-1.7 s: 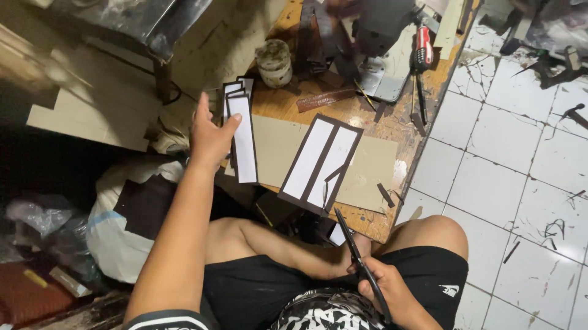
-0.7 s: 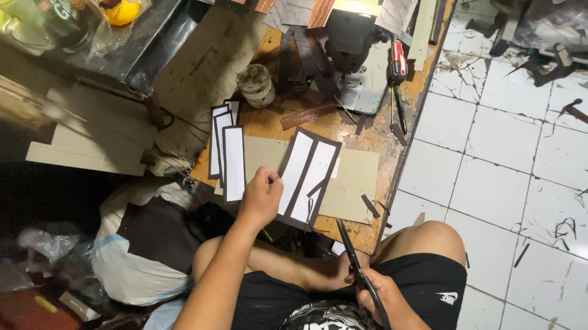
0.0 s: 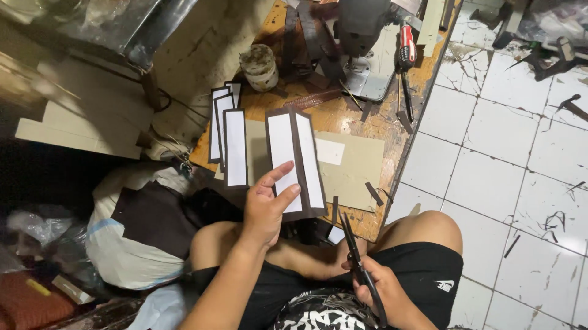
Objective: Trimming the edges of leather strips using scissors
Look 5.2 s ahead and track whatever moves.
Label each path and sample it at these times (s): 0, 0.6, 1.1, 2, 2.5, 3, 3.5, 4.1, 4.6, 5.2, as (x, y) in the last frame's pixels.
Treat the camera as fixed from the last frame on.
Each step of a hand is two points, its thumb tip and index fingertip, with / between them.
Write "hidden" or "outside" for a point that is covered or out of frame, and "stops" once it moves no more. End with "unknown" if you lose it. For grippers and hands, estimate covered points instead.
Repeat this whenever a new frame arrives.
black scissors: (360, 268) (347, 277) (339, 276) (337, 275) (339, 276) (333, 272) (334, 272) (335, 272) (338, 274) (351, 269)
dark leather strip with white backing: (283, 163) (276, 177) (277, 200) (274, 201) (274, 202) (279, 209) (282, 214) (275, 208) (273, 208) (291, 202)
dark leather strip with white backing: (310, 160) (300, 169) (301, 190) (299, 189) (299, 190) (305, 196) (307, 201) (300, 197) (298, 196) (321, 187)
left hand: (297, 187)/(290, 166) (301, 209)/(285, 183) (301, 230)/(287, 203) (298, 231)/(285, 205) (299, 233)/(284, 206) (303, 240)/(289, 211) (298, 232)/(286, 204) (288, 219)/(279, 195) (285, 218)/(274, 192) (304, 219)/(298, 188)
right hand: (360, 284)/(343, 267) (343, 294)/(337, 283) (333, 292)/(331, 282) (331, 290)/(333, 286) (330, 292)/(335, 285) (326, 286)/(329, 280) (327, 288)/(330, 282) (331, 293)/(330, 281) (344, 297)/(334, 295) (352, 286)/(339, 276)

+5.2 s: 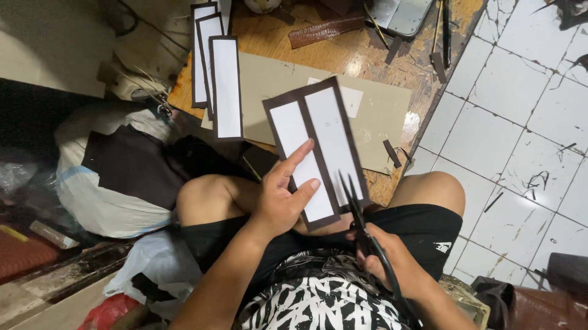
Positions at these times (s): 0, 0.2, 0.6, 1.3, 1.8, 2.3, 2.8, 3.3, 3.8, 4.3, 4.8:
black scissors: (364, 237) (355, 240) (338, 229) (335, 234) (332, 233) (335, 235) (335, 236) (337, 240) (337, 238) (340, 241) (337, 234)
dark leather strip with white backing: (300, 159) (287, 166) (288, 174) (284, 176) (288, 182) (289, 182) (292, 194) (290, 194) (290, 193) (298, 202) (297, 199)
dark leather strip with white backing: (334, 144) (317, 152) (317, 158) (313, 162) (316, 163) (317, 161) (316, 164) (315, 163) (307, 156) (321, 165) (316, 160)
left hand: (315, 182)/(308, 144) (301, 181)/(290, 148) (304, 191)/(289, 155) (300, 192)/(286, 157) (305, 199)/(290, 162) (308, 199)/(291, 162) (298, 192)/(286, 155) (297, 193)/(282, 152) (296, 190)/(282, 148) (306, 200)/(292, 157) (304, 195)/(293, 158)
right hand: (367, 257)/(347, 241) (356, 258)/(345, 252) (340, 248)/(332, 246) (336, 250)/(328, 250) (328, 247)/(326, 246) (330, 253)/(329, 247) (330, 254)/(339, 254) (327, 255)/(327, 247) (339, 261)/(330, 252) (335, 260)/(325, 241) (334, 261)/(327, 242)

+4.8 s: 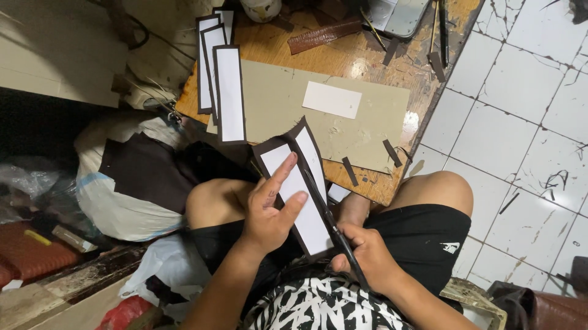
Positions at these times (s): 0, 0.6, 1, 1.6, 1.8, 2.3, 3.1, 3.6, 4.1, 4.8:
black scissors: (337, 234) (337, 231) (336, 229) (337, 223) (337, 218) (346, 199) (377, 153) (362, 210) (361, 222) (359, 227)
dark leather strip with white backing: (296, 199) (303, 211) (304, 212) (305, 207) (306, 205) (318, 182) (311, 130) (282, 180) (283, 197) (281, 198)
dark leather strip with white backing: (311, 160) (325, 170) (324, 169) (318, 155) (322, 148) (326, 119) (324, 137) stops
left hand: (302, 195)/(291, 159) (304, 195)/(294, 155) (307, 196)/(296, 154) (309, 193)/(298, 150) (311, 191)/(298, 145) (323, 172)/(305, 116) (305, 104)/(298, 108) (316, 159)/(321, 157) (320, 187)/(323, 187) (314, 186)/(319, 185)
right hand: (333, 260)/(328, 243) (334, 261)/(331, 243) (334, 258)/(336, 245) (331, 249)/(332, 233) (330, 243)/(334, 231) (336, 213)/(345, 211) (379, 169)/(351, 168) (368, 252)/(342, 194) (366, 264)/(345, 217) (363, 269)/(348, 232)

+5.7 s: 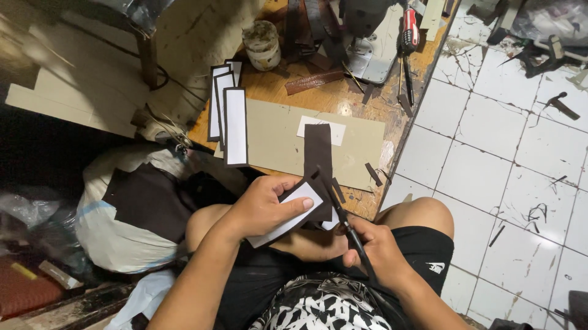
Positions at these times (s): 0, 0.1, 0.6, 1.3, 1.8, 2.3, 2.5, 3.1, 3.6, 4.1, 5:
black scissors: (352, 234) (356, 221) (362, 205) (350, 205) (303, 224) (324, 226) (335, 227) (342, 225) (345, 217) (379, 202) (403, 174)
dark leather strip with white backing: (287, 213) (290, 218) (290, 204) (270, 207) (226, 182) (242, 181) (257, 182) (266, 181) (272, 186) (290, 189) (324, 211)
left hand: (310, 203)/(316, 199) (306, 196)/(309, 187) (282, 197)/(271, 187) (291, 224)/(304, 203) (261, 182)/(265, 187) (282, 176)/(280, 160) (300, 177)/(306, 178) (310, 177)/(310, 173) (317, 183)/(323, 192) (334, 192)/(339, 184) (314, 253)/(326, 229)
right hand: (345, 254)/(338, 235) (354, 251)/(337, 223) (330, 239)/(334, 218) (314, 228)/(323, 207) (285, 257)/(290, 214) (310, 252)/(308, 213) (327, 255)/(320, 218) (335, 250)/(326, 222) (339, 242)/(329, 214) (343, 223)/(344, 203) (380, 186)/(372, 174)

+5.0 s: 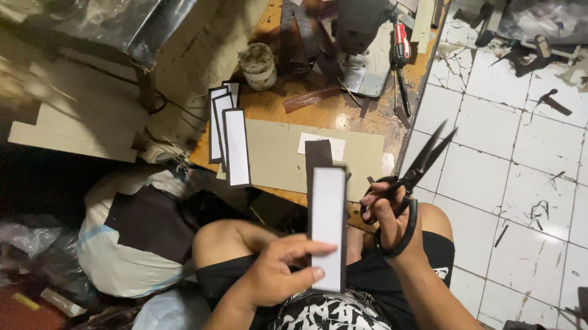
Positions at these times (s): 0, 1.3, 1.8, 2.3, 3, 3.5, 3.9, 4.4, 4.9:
black scissors: (404, 188) (342, 258) (343, 260) (344, 259) (346, 261) (345, 260) (345, 258) (350, 267) (339, 254)
dark leather strip with white backing: (328, 229) (263, 170) (277, 179) (280, 180) (286, 185) (297, 199) (299, 202) (297, 207) (299, 219)
left hand: (322, 273)/(332, 248) (294, 212)/(277, 177) (306, 221)/(290, 185) (309, 225)/(292, 189) (304, 219)/(294, 188) (314, 232)/(300, 196) (316, 235)/(302, 198) (305, 223)/(300, 195) (302, 230)/(295, 191)
right hand: (382, 202)/(373, 189) (344, 294)/(324, 253) (345, 294)/(327, 253) (344, 294)/(341, 263) (344, 290)/(336, 267) (342, 291)/(318, 240) (344, 290)/(333, 259) (342, 286)/(338, 266) (342, 289)/(326, 259)

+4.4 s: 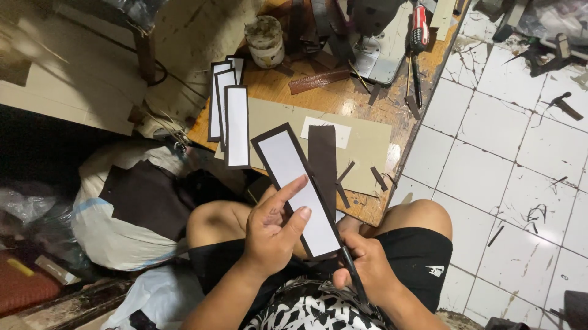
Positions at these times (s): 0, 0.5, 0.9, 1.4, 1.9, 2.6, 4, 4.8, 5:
black scissors: (347, 257) (338, 243) (340, 247) (343, 251) (345, 254) (348, 254) (387, 230) (375, 238) (370, 240)
dark leather strip with white backing: (298, 192) (299, 204) (305, 212) (308, 215) (315, 229) (322, 237) (251, 102) stops
dark leather strip with white backing: (322, 167) (322, 167) (322, 167) (322, 167) (322, 167) (322, 167) (322, 167) (320, 193) (306, 181)
left hand: (305, 209)/(302, 180) (301, 216)/(296, 176) (310, 224)/(303, 184) (312, 227)/(305, 188) (313, 223)/(305, 187) (322, 232)/(313, 195) (263, 141)/(239, 108) (316, 226)/(320, 195) (310, 221)/(309, 208)
right hand: (338, 276)/(335, 255) (339, 279)/(323, 248) (331, 252)/(332, 255) (332, 252)/(347, 259) (330, 253)/(343, 259) (331, 247)/(344, 259) (371, 240)/(359, 224) (362, 252)/(352, 240) (369, 256)/(350, 237)

